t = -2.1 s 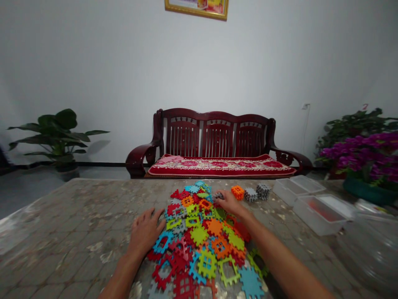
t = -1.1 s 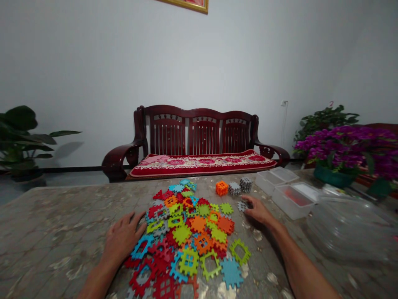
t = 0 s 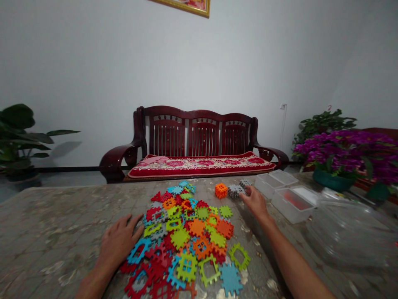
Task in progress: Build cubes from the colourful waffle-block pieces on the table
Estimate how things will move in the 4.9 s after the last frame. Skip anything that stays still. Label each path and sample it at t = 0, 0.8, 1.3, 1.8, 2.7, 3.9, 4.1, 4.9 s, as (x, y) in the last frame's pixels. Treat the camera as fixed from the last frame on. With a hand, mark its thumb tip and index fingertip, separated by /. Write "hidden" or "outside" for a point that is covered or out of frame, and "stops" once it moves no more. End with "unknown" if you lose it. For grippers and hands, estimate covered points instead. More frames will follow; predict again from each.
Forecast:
left hand: (140, 225)/(141, 215) (140, 225)/(141, 215) (140, 225)/(141, 215) (136, 208)/(138, 205) (188, 193)/(188, 188) (188, 192)/(189, 189) (184, 194)/(184, 192) outside/(180, 260)
right hand: (240, 194)/(243, 187) (234, 189)/(237, 187) (234, 191)/(236, 186) (228, 203)/(228, 210) (227, 202)/(228, 211) (225, 203)/(227, 212) (225, 204)/(227, 212) (211, 228)/(212, 214)

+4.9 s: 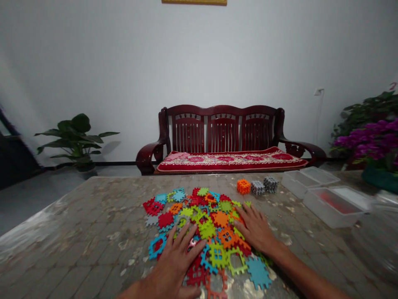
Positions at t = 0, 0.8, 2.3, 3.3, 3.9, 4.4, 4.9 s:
grey waffle-block piece: hidden hidden (236, 200) (267, 198) (259, 182) stops
left hand: (197, 297)/(207, 245) (165, 203)/(164, 195) (159, 210)/(161, 204) (159, 210)/(159, 204) (159, 210)/(159, 204) (158, 209)/(160, 204) (160, 211)/(162, 207)
right hand: (234, 221)/(234, 208) (233, 230)/(232, 212) (236, 205)/(235, 196) (268, 202)/(272, 193) (260, 185)/(265, 177) (257, 188)/(257, 182) (209, 208)/(204, 205)

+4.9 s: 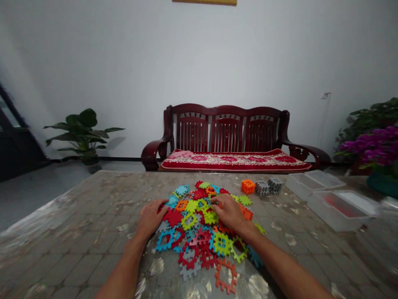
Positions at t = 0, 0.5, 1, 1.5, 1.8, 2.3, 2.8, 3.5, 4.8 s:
grey waffle-block piece: hidden (197, 216) (244, 196) (268, 208) (267, 207) (268, 205) (266, 187) (262, 182) (262, 183)
right hand: (214, 206)/(209, 203) (197, 226)/(193, 211) (247, 199)/(239, 196) (272, 213)/(269, 201) (269, 213)/(269, 202) (271, 212)/(271, 201) (268, 190)/(273, 185) (263, 185)/(268, 181) (194, 222)/(189, 221)

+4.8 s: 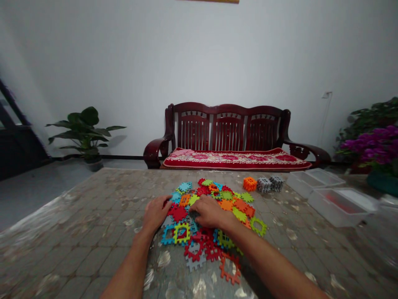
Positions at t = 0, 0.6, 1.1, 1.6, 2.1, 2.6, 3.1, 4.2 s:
grey waffle-block piece: (193, 213) (195, 211) (229, 195) (260, 203) (258, 202) (268, 187) (266, 179) (264, 180)
left hand: (170, 201)/(172, 198) (170, 201)/(172, 197) (170, 201)/(172, 197) (170, 200)/(171, 197) (169, 201)/(170, 198) (170, 201)/(170, 198) (169, 201)/(170, 199) (184, 207)/(182, 199)
right hand: (198, 218)/(193, 216) (197, 217)/(190, 210) (231, 195)/(228, 197) (270, 209)/(264, 199) (264, 208)/(261, 197) (267, 190)/(272, 184) (267, 181)/(273, 176) (230, 208)/(230, 197)

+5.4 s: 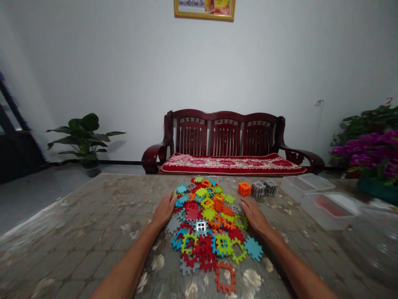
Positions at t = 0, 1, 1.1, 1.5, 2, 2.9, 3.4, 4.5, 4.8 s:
solid grey waffle-block piece: (173, 224) (173, 224) (173, 224) (173, 224) (173, 224) (171, 224) (171, 222) (238, 207) (249, 211)
left hand: (174, 196)/(174, 192) (169, 208)/(169, 202) (168, 208)/(168, 202) (168, 206)/(169, 203) (168, 206)/(169, 207) (173, 228)/(172, 218) (173, 224)/(174, 213) (242, 217)/(240, 197) (211, 195)/(208, 181)
right hand: (242, 205)/(238, 201) (248, 212)/(244, 209) (248, 212)/(245, 209) (248, 212)/(245, 209) (248, 213)/(245, 207) (248, 213)/(245, 208) (248, 214)/(245, 209) (258, 209)/(251, 204) (254, 212)/(249, 204)

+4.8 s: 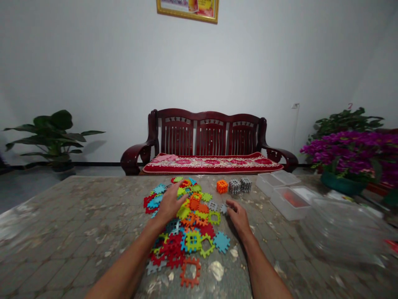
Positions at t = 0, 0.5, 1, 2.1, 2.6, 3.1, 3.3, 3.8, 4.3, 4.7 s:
solid grey waffle-block piece: (223, 208) (225, 210) (227, 209) (235, 182) stops
grey waffle-block piece: (213, 206) (213, 206) (213, 206) (213, 206) (213, 206) (214, 206) (215, 205) (232, 205) (231, 204) (232, 201)
left hand: (186, 195)/(185, 181) (137, 208)/(135, 202) (142, 209)/(144, 206) stops
right hand: (228, 209)/(225, 202) (226, 215)/(226, 202) (228, 215)/(230, 203) (235, 184)/(242, 176) (234, 184)/(242, 178) (215, 205)/(216, 199) (214, 209)/(215, 202) (241, 208)/(233, 198) (235, 209)/(235, 199) (234, 205)/(236, 198)

